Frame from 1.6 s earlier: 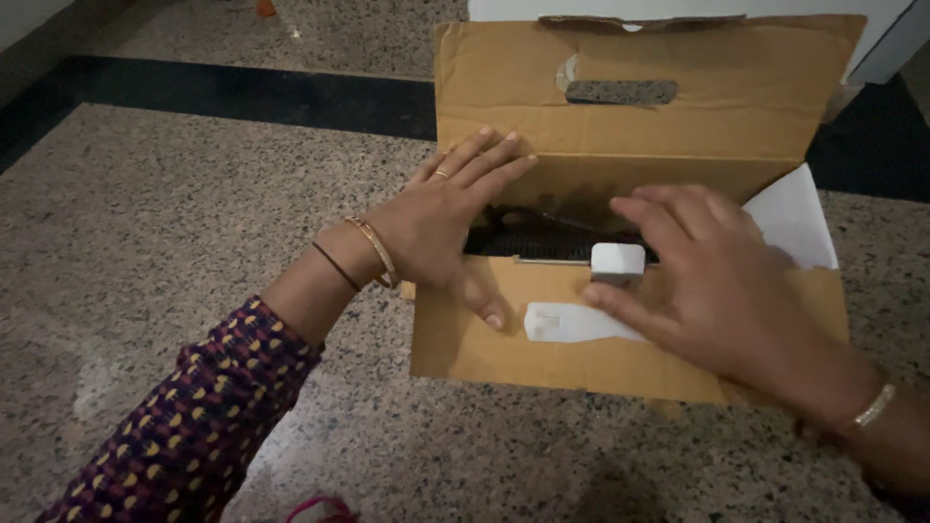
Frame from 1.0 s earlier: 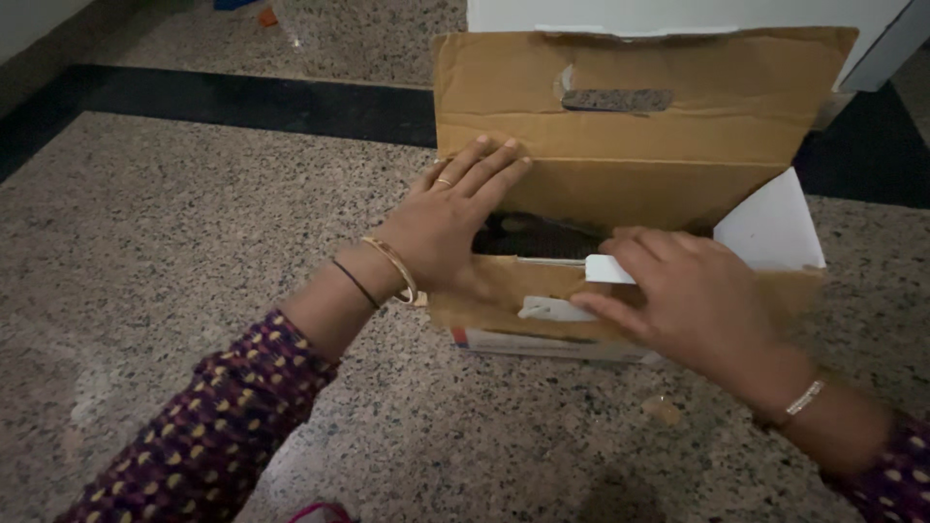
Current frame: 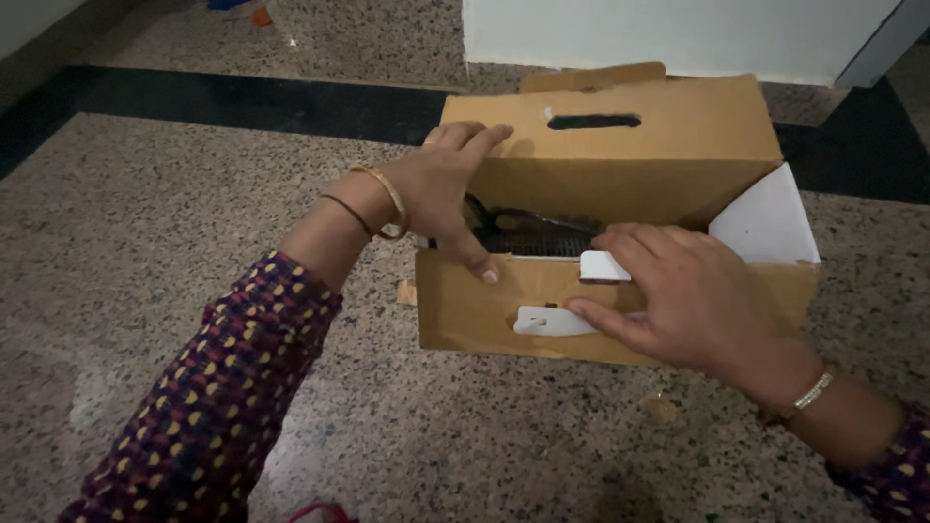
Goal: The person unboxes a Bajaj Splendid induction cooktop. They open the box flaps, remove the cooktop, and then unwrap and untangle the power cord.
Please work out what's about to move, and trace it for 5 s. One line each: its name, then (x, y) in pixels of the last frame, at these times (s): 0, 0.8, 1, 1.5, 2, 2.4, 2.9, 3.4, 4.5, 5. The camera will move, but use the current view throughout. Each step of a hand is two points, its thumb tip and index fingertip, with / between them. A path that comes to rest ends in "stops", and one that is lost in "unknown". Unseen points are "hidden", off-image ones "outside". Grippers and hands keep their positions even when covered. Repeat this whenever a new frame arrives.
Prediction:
white Bajaj cardboard box: (613, 230) (609, 250) (607, 250) (610, 249) (607, 239) (598, 223) (554, 210) (455, 215) (460, 226) (532, 262)
black induction cooktop: (564, 241) (564, 241) (564, 241) (564, 241) (628, 259) (627, 232) (570, 175) hidden hidden hidden
left hand: (479, 284)/(499, 129) (486, 340)/(508, 161) (480, 344)/(503, 165) (541, 289)/(572, 226) (576, 292)/(607, 218) (599, 266)/(598, 212) (573, 194)/(566, 162) (463, 153)/(459, 140) (438, 208)/(468, 206) (553, 308)/(562, 307)
right hand: (575, 311)/(607, 248) (736, 230)/(769, 170) (733, 220)/(764, 163) (720, 224)/(749, 167) (705, 216)/(733, 157) (695, 177)/(704, 121) (567, 281)/(571, 209) (516, 329)/(528, 228) (578, 309)/(560, 243) (634, 364)/(600, 289)

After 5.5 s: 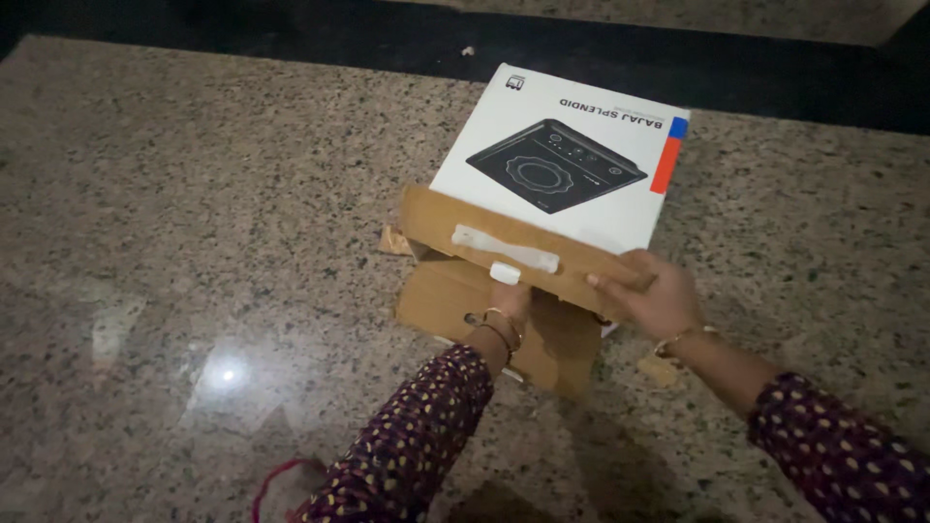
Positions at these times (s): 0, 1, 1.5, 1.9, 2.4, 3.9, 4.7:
white Bajaj cardboard box: (545, 211) (548, 193) (552, 194) (542, 203) (524, 175) (531, 192) (532, 189)
black induction cooktop: hidden hidden hidden hidden hidden (488, 275) (472, 262)
left hand: (535, 269)/(532, 260) (540, 258)/(555, 253) (540, 258)/(527, 253) (548, 273)/(545, 262) (537, 272)/(522, 250) (513, 304)/(497, 298) (480, 263)/(486, 271)
right hand: (595, 286)/(618, 267) (584, 248)/(584, 260) (571, 257)/(597, 268) (564, 258)/(583, 222) (546, 252)/(558, 214) (529, 248)/(536, 208) (503, 289)/(507, 241)

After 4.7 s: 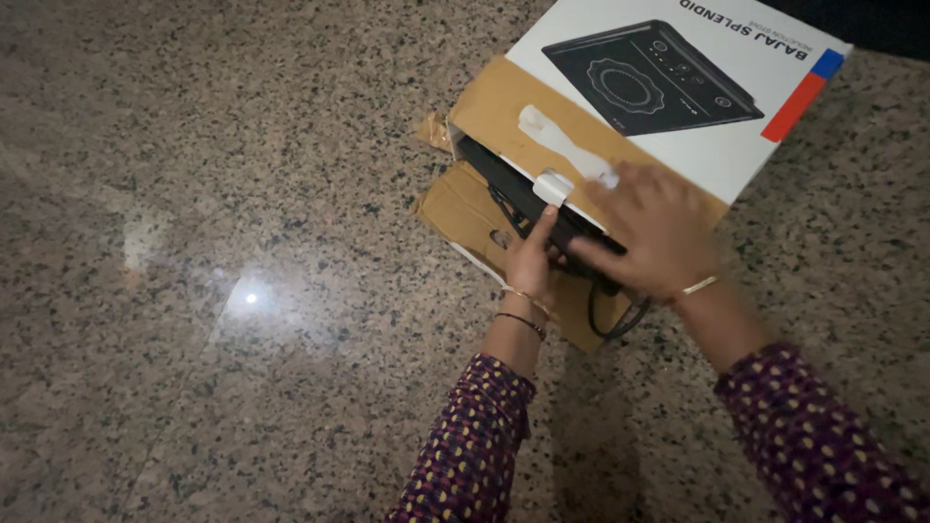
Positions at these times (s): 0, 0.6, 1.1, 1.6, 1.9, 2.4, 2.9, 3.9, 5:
white Bajaj cardboard box: (642, 119) (647, 113) (651, 106) (651, 109) (650, 107) (653, 107) (653, 105) (656, 103) (644, 103)
black induction cooktop: (541, 206) (541, 220) (536, 225) (530, 228) (529, 231) (526, 234) (519, 236) (503, 247) (478, 248)
black power cord with plug: (613, 320) (615, 331) (601, 350) (586, 371) (592, 378) (600, 379) (590, 377) (556, 396) hidden
left hand: (551, 209)/(555, 220) (545, 215)/(549, 210) (524, 223)/(536, 212) (504, 248)/(518, 242) (514, 266)/(516, 244) (527, 277)/(523, 263) (516, 275)/(519, 260) (478, 292)/(495, 278) (420, 303)/(433, 294)
right hand: (582, 244)/(595, 185) (588, 229)/(582, 194) stops

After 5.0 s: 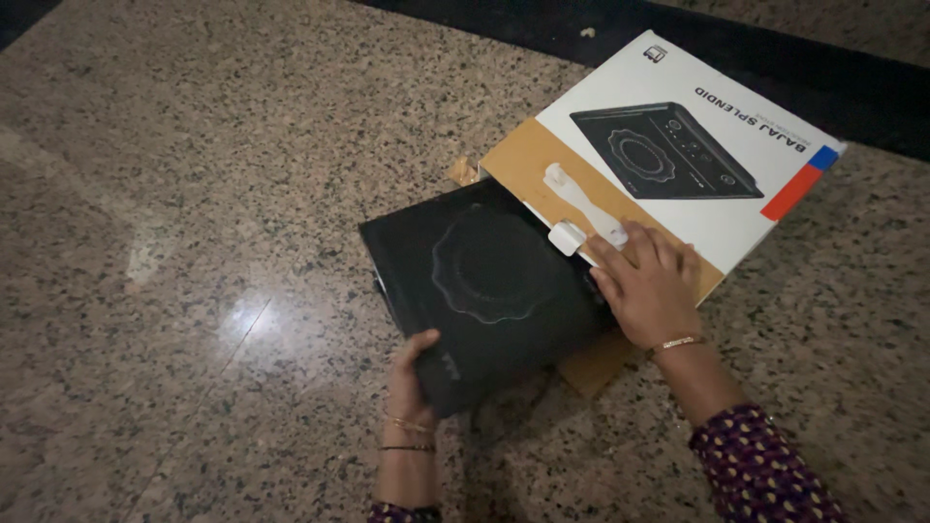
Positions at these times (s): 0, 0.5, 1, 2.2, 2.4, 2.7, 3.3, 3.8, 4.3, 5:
white Bajaj cardboard box: (658, 174) (661, 170) (658, 166) (629, 203) stops
black induction cooktop: (491, 288) (471, 300) (424, 321) (416, 307) (413, 310) (414, 309) (428, 297) (422, 295) (423, 280) (353, 317)
black power cord with plug: hidden (453, 435) (416, 468) (345, 465) (310, 477) (310, 477) (310, 477) (310, 477) (310, 477) (176, 442)
left hand: (432, 333)/(443, 326) (381, 358)/(391, 352) (334, 408)/(351, 388) (308, 362)/(304, 332) (310, 365)/(299, 343) (311, 364)/(301, 343) (453, 276)/(404, 249) (389, 256)/(349, 217) (356, 362)/(342, 364) (359, 359)/(377, 351)
right hand: (597, 275)/(595, 241) (600, 271)/(597, 238) (600, 264)/(599, 232) (552, 303)/(559, 262) (529, 305)/(555, 266) (530, 312)/(543, 288) (547, 296)/(553, 282) (544, 312)/(554, 297) (532, 291)/(548, 281) (417, 374)/(428, 363)

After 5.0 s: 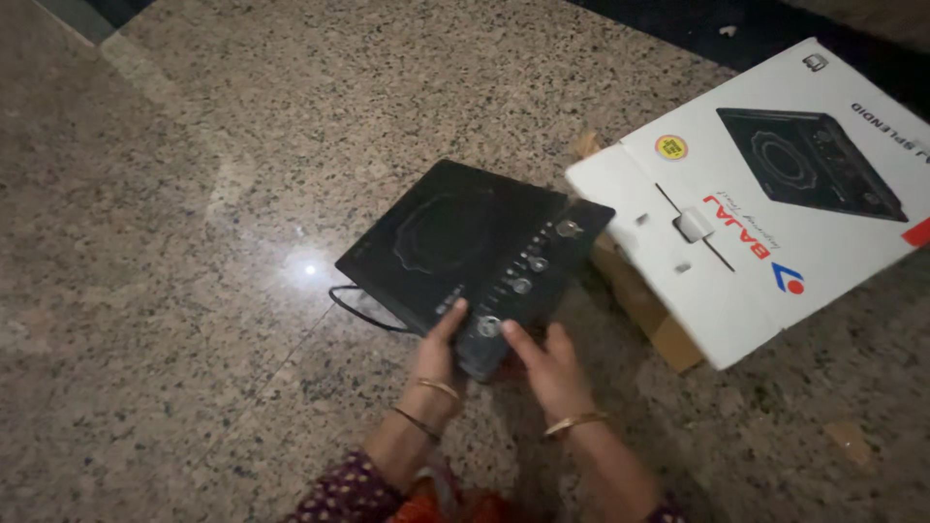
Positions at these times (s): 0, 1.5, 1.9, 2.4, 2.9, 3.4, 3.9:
black induction cooktop: (472, 259) (538, 273) (542, 285) (543, 290) (561, 296) stops
black power cord with plug: (363, 309) (377, 231) stops
left hand: (462, 302)/(474, 301) (512, 326)/(512, 317) (519, 352)/(507, 335) (504, 345)/(500, 349) (520, 358)/(519, 364) (428, 293)/(418, 285) (410, 285)/(378, 273)
right hand: (514, 327)/(518, 323) (648, 297)/(634, 283) (628, 336)/(623, 323) (619, 348)/(617, 344) (646, 352)/(649, 336) (627, 352)/(703, 327) (489, 350)/(517, 302)

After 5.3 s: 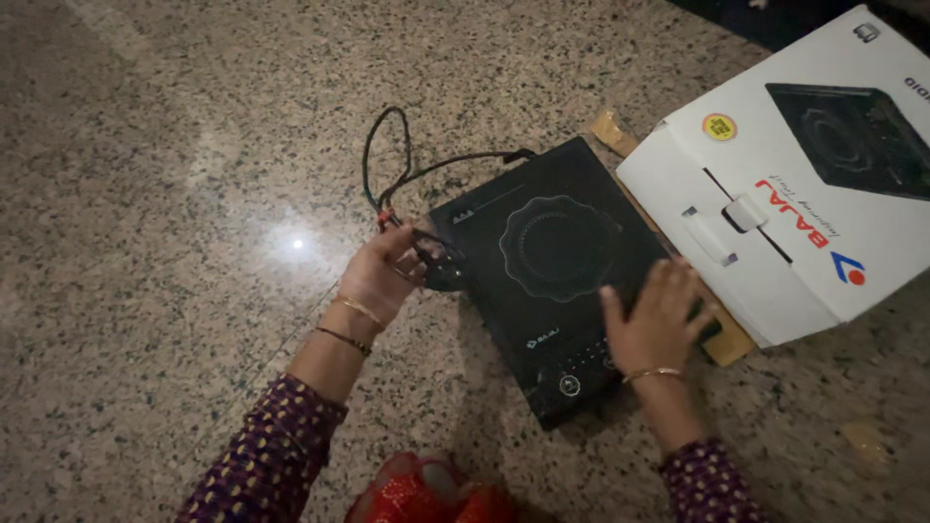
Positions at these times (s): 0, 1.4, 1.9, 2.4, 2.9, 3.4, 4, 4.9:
black power cord with plug: (404, 203) (465, 241) (469, 239) (462, 239) (463, 243) (466, 244) (470, 249) (464, 257)
left hand: (405, 227)/(409, 228) (452, 268)/(458, 259) (454, 268)/(460, 259) (457, 262)/(462, 257) (463, 263)/(461, 257) (464, 262)/(466, 258) (483, 259)/(478, 257) (503, 269)/(492, 269)
right hand: (604, 289)/(666, 257) (669, 319)/(688, 283) (666, 324)/(689, 289) (611, 356)/(707, 312) (610, 363)/(687, 304) (631, 351)/(685, 306) (567, 381)/(661, 322) (591, 374)/(646, 310)

